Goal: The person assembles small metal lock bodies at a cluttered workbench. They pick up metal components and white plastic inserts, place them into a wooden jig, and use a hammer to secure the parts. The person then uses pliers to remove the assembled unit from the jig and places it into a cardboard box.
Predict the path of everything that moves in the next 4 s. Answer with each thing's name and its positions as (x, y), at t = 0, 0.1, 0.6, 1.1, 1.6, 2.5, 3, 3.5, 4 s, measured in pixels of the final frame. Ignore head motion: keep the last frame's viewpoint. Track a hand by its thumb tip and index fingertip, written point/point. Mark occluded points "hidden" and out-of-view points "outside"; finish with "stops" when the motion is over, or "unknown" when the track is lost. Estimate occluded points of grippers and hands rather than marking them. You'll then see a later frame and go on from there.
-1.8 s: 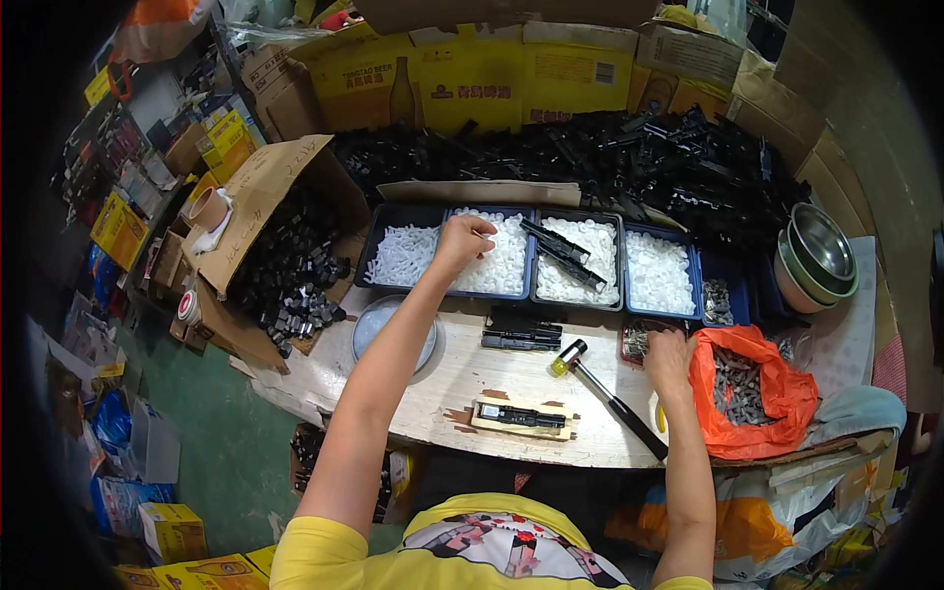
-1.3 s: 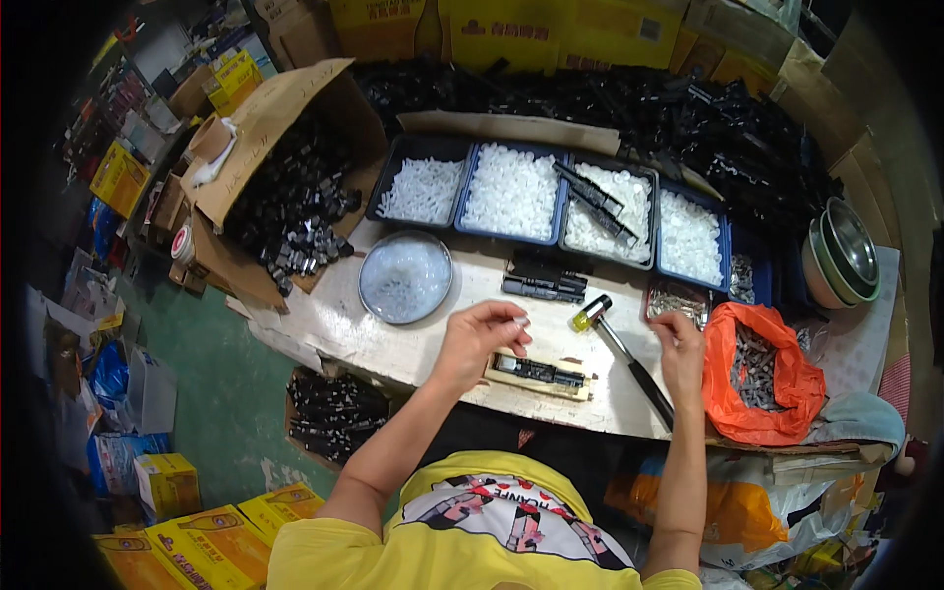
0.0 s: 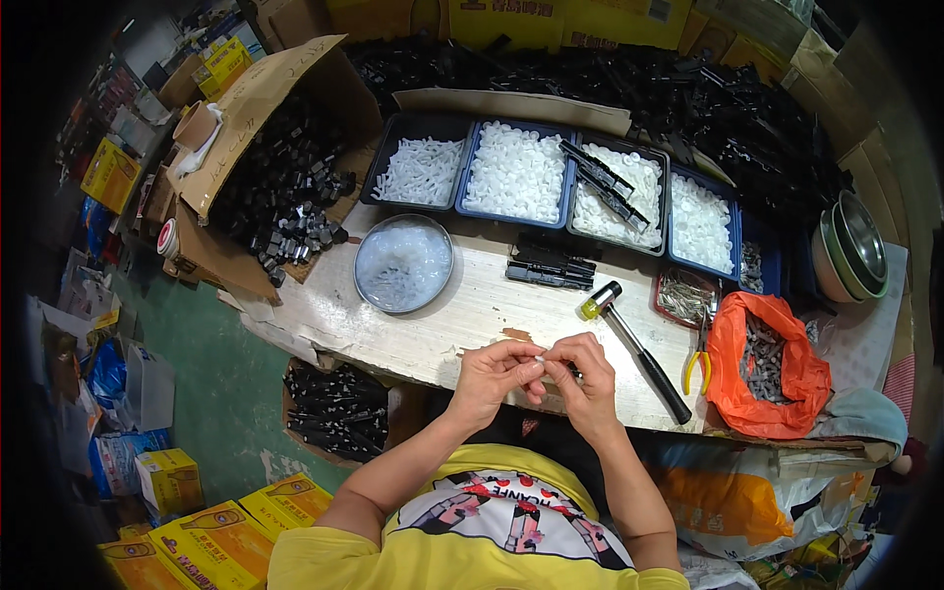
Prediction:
small white plastic roller: hidden hidden hidden hidden hidden (595, 291) (560, 353) (558, 355) (552, 348)
thin metal pin: hidden hidden hidden hidden hidden (635, 317) (571, 346) (561, 350) (555, 341)
left hand: (535, 366)/(542, 351) (538, 368)/(546, 354) (519, 354)/(528, 338) (529, 353)/(528, 341) (621, 241)/(616, 229) (589, 291)/(596, 284) (555, 363)/(565, 348) (551, 362)/(558, 350) (541, 348)/(547, 336)
right hand: (546, 364)/(551, 359) (547, 363)/(553, 359) (541, 359)/(539, 353) (603, 335)/(604, 328) (682, 310)/(682, 302) (644, 316)/(643, 313) (579, 341)/(579, 343) (568, 345)/(568, 343) (563, 358)/(565, 351)

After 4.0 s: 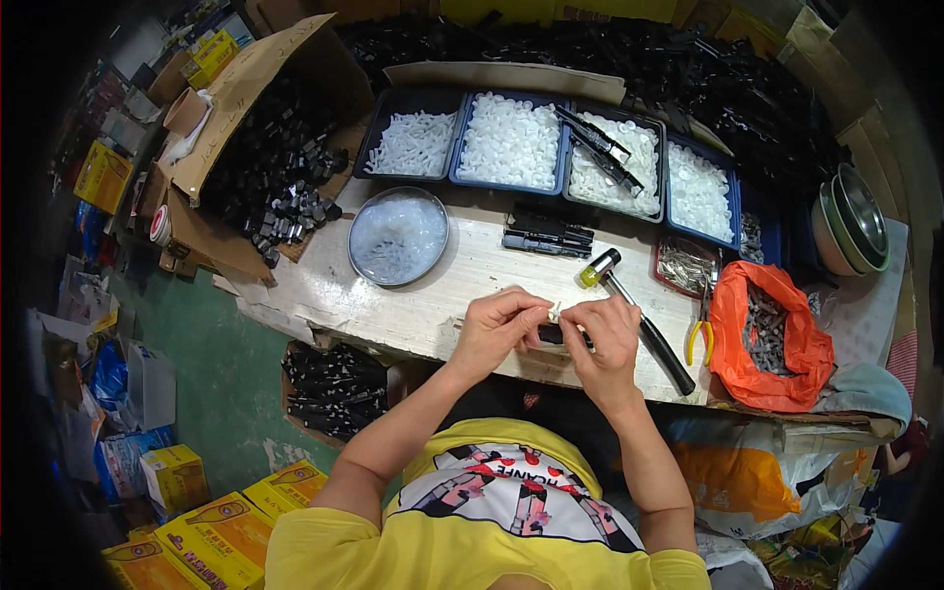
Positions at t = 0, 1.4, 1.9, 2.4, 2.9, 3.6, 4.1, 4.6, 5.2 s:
small white plastic roller: hidden hidden (690, 177) (600, 309) (582, 313) (537, 328) hidden hidden hidden
thin metal pin: hidden hidden hidden (614, 303) (584, 307) hidden hidden hidden hidden
left hand: (542, 316)/(548, 303) (693, 228)/(694, 223) (702, 190)/(696, 194) (594, 310)/(604, 303) (571, 309)/(585, 308) (534, 332)/(535, 320) (536, 340)/(537, 333) (546, 342)/(547, 330) (450, 172)/(450, 160)
right hand: (565, 326)/(567, 318) (677, 279)/(680, 270) (689, 271)/(685, 266) (634, 304)/(630, 297) (604, 319)/(591, 303) (567, 337)/(570, 335) (556, 340)/(558, 335) (731, 317)/(733, 311) (764, 346)/(783, 335)

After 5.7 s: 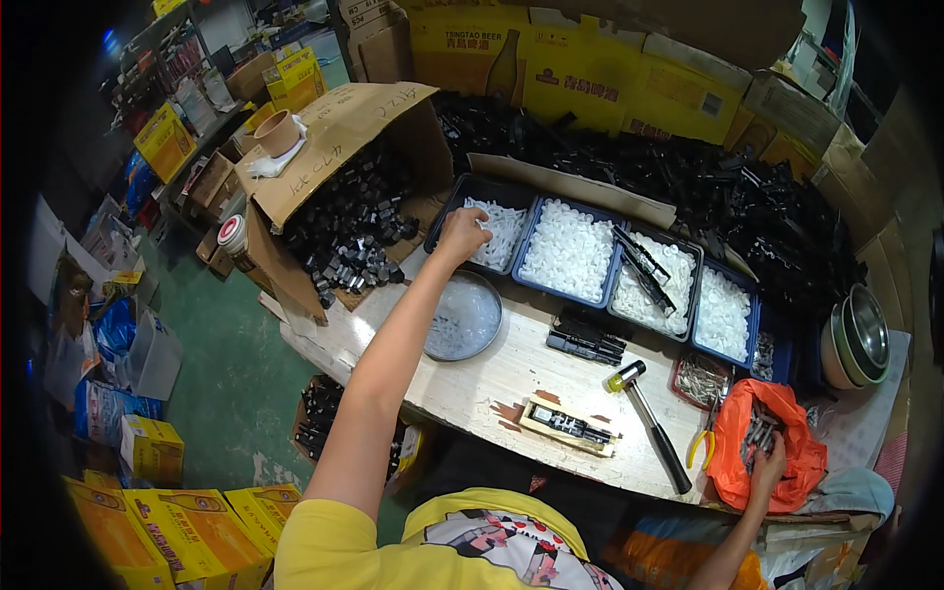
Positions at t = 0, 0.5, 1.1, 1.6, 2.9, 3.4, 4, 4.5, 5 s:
slim white plastic insert: (485, 224) (429, 287) (420, 315) (529, 373) hidden hidden hidden hidden hidden
small grey metal bar: hidden hidden (780, 433) (583, 405) (603, 436) (590, 434) stops
left hand: (490, 236)/(485, 221) (430, 299)/(431, 290) (415, 320)/(416, 314) (524, 379)/(523, 365) (563, 431)/(573, 410) (563, 432)/(569, 421) (562, 431)/(565, 429) stops
right hand: (759, 452)/(774, 432) (780, 444)/(785, 437) (775, 441)/(778, 432) (592, 416)/(590, 401) (614, 437)/(614, 441) (601, 434)/(607, 437) (594, 439)/(611, 443) (595, 434)/(610, 441) (610, 410)/(622, 413)

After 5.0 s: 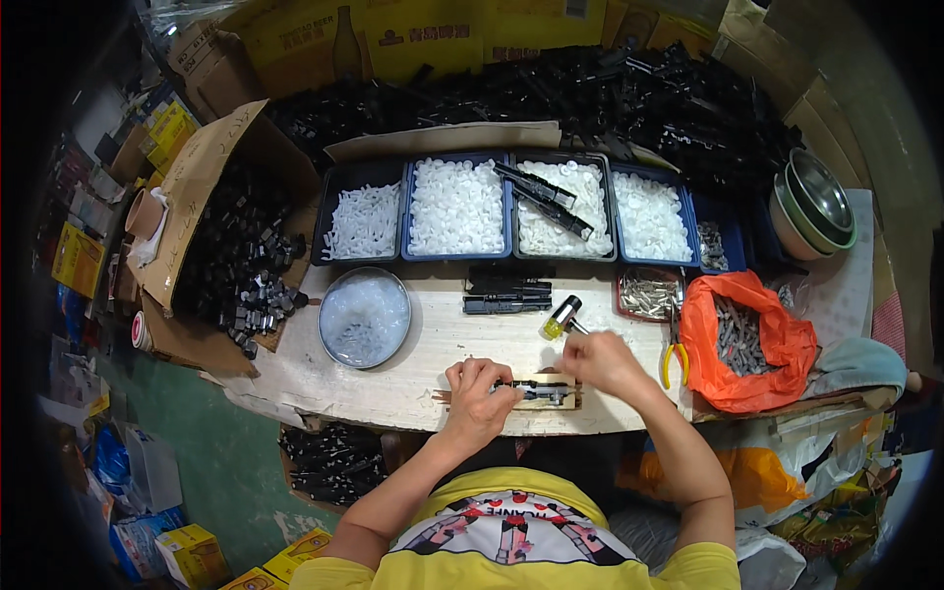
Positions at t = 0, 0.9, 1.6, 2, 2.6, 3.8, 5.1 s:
hammer with yellow tip and black handle: (608, 355) (608, 355) (608, 355) (608, 355) (613, 351) (599, 410) (625, 377)
long black metal lock cover: (556, 212) (537, 361) (503, 385) (512, 384) (530, 382) stops
left hand: (514, 400)/(518, 395) (512, 396)/(513, 356) (491, 406)/(493, 375) (492, 403)/(496, 374) (478, 400)/(517, 387) (489, 392)/(515, 359) (528, 407)/(536, 376)
right hand: (559, 356)/(575, 355) (537, 381)/(535, 372) (521, 401)/(517, 375) (539, 393)/(540, 369) (607, 344)/(600, 327) (584, 406)/(596, 406) (609, 366)/(615, 364)

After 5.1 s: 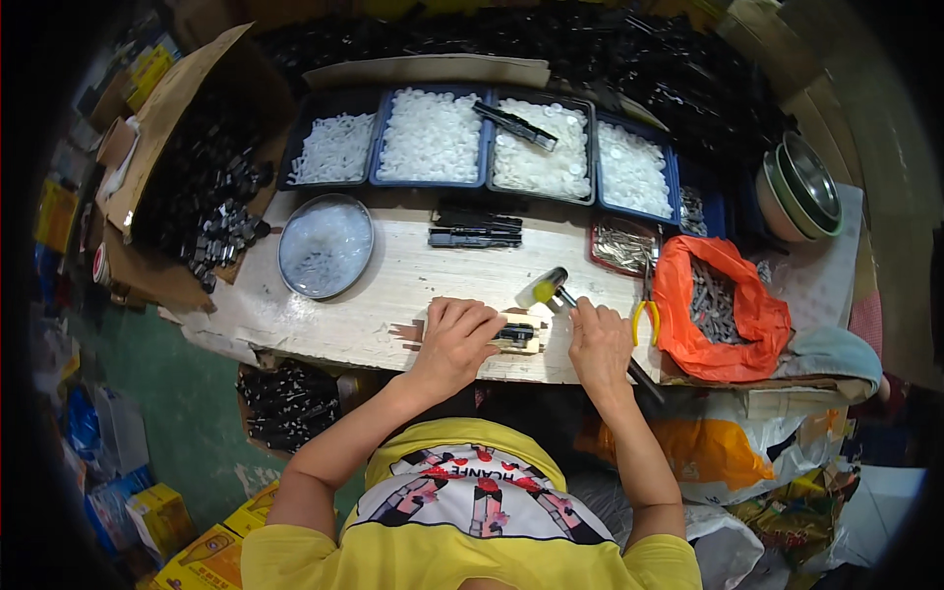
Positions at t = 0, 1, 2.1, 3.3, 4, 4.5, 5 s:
yellow-handled pliers: (646, 307) (529, 354) (548, 342) hidden (635, 303) stops
long black metal lock body: (493, 332) (449, 339) hidden hidden hidden hidden hidden
long black metal lock cover: (494, 329) (450, 336) hidden hidden hidden hidden hidden
long black metal lock body: (475, 240) (475, 240) (475, 240) (475, 240) (479, 241) (480, 331) (465, 327)
left hand: (489, 351)/(499, 317) (461, 339)/(468, 320) (381, 394)/(381, 384) (244, 299)/(238, 286) (270, 228)/(259, 214) (273, 290)/(262, 274) (281, 306)/(272, 294)
right hand: (577, 315)/(582, 313) (524, 368)/(532, 357) (550, 347)/(557, 334) (530, 157)/(528, 152) (494, 255)/(481, 249) (505, 340)/(491, 332) (489, 336)/(472, 330)

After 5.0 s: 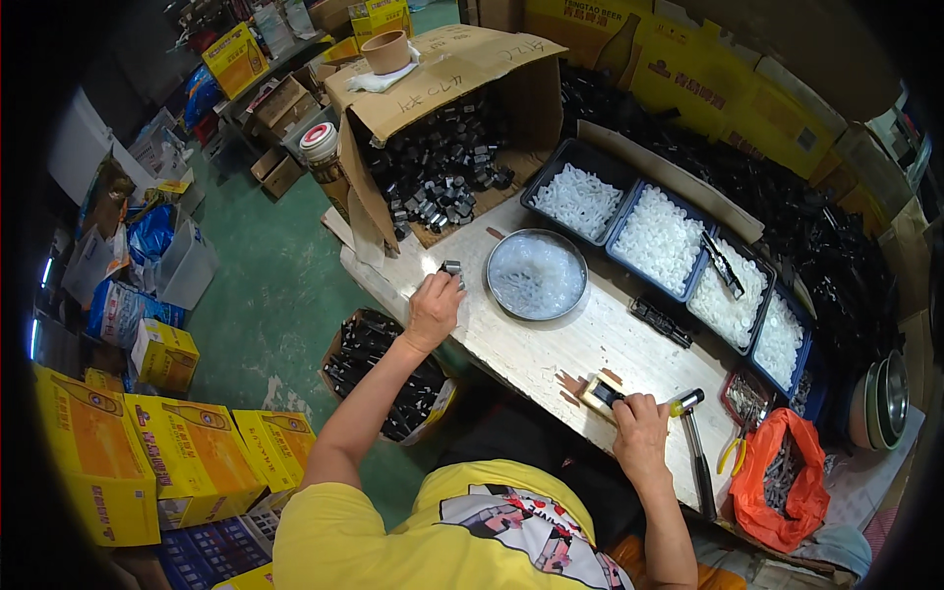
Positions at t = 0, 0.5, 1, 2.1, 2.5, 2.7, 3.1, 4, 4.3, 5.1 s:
small white plastic roller: hidden hidden hidden hidden (673, 256) (669, 322) (644, 394) (630, 393) (617, 395) hidden
thin metal pin: hidden hidden hidden hidden hidden (708, 390) (657, 395) (633, 391) hidden hidden
small shiny metal end cap: (451, 274) (533, 349) (600, 392) (595, 393) (595, 393) (595, 393) hidden hidden hidden hidden
left hand: (460, 295)/(459, 280) (534, 365)/(541, 343) (597, 400)/(611, 388) (676, 273)/(669, 260) (674, 258)/(669, 256) (666, 321)/(665, 315) (638, 394)/(647, 388) (624, 397)/(633, 386) (612, 397)/(621, 381) (601, 401)/(609, 389)
right hand: (622, 420)/(615, 409) (629, 419)/(627, 404) (657, 431)/(658, 423) (733, 398)/(737, 395) (742, 403)/(741, 397) (717, 405)/(715, 395) (673, 406)/(670, 396) (632, 400)/(640, 396) (627, 405)/(632, 403) (618, 406)/(620, 402)

